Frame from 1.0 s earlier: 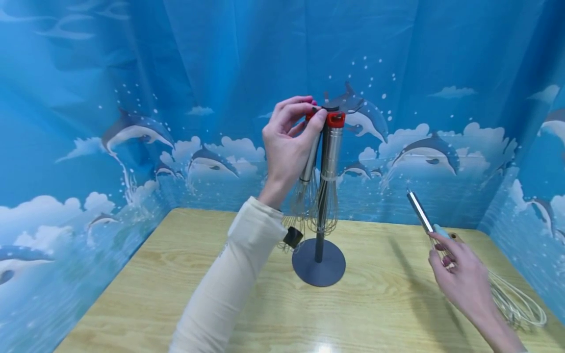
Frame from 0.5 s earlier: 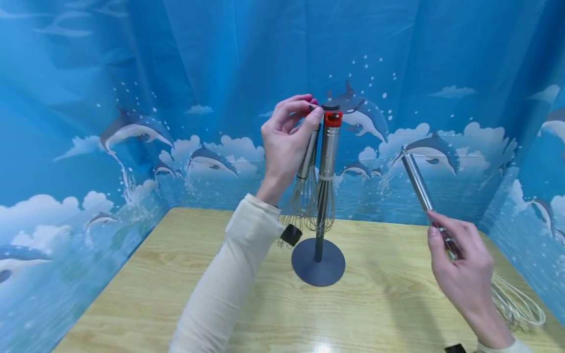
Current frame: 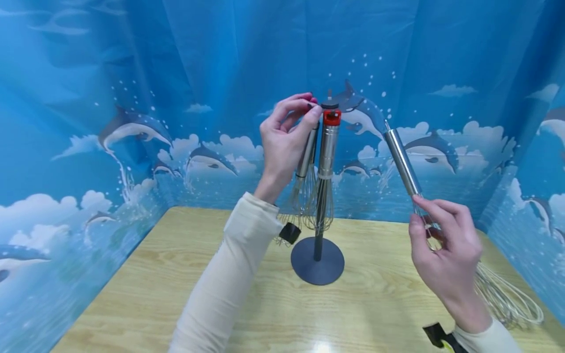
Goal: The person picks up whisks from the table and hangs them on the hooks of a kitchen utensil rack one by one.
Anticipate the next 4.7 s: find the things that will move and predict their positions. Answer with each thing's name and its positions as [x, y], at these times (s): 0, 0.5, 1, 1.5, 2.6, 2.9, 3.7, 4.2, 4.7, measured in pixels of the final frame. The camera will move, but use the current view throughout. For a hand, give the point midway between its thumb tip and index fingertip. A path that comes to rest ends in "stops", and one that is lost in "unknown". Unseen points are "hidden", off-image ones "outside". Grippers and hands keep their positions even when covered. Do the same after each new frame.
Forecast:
steel-handled whisk: [416, 197] [401, 185] [389, 181] [377, 180] [341, 175] stops
left hand: [315, 110] [314, 111] [314, 111] [314, 111] [314, 111] [308, 107] [336, 112] stops
right hand: [416, 207] [400, 195] [388, 195] [372, 200] [344, 226] [358, 230] [412, 237] [443, 251] [461, 274]

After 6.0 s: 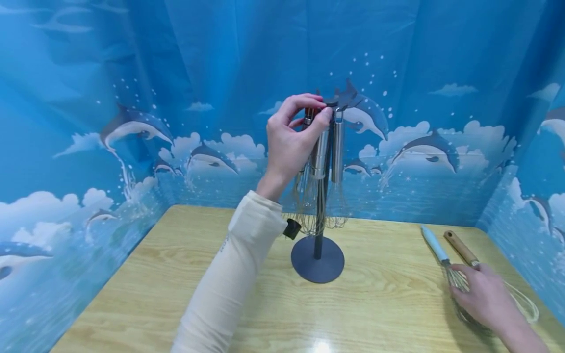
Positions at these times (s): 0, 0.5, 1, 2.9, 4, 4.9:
light blue-handled whisk: [445, 262] [445, 264] [435, 258] [405, 174] [389, 168] [365, 173]
right hand: [449, 277] [441, 284] [441, 274] [410, 199] [393, 188] [364, 198]

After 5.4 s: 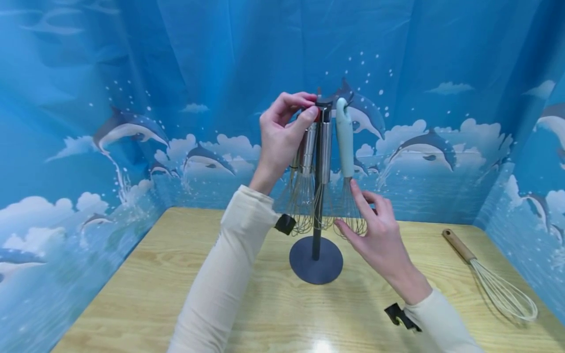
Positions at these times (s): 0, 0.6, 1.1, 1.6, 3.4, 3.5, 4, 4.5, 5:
light blue-handled whisk: [348, 175] [341, 175] [330, 176] stops
left hand: [312, 107] [312, 107] [312, 107] [312, 106] [310, 102] [312, 103] [323, 107] stops
right hand: [344, 204] [337, 209] [347, 219] [396, 221] unknown

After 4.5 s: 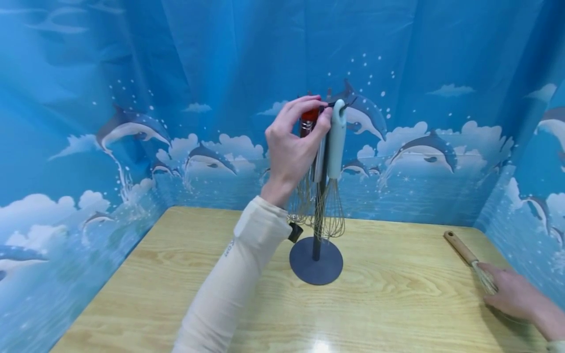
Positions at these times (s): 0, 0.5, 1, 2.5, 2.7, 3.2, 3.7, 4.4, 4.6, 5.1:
wooden-handled whisk: [473, 262] [472, 261] [460, 239] [405, 172] [397, 168] [377, 162] [370, 161] [361, 164] stops

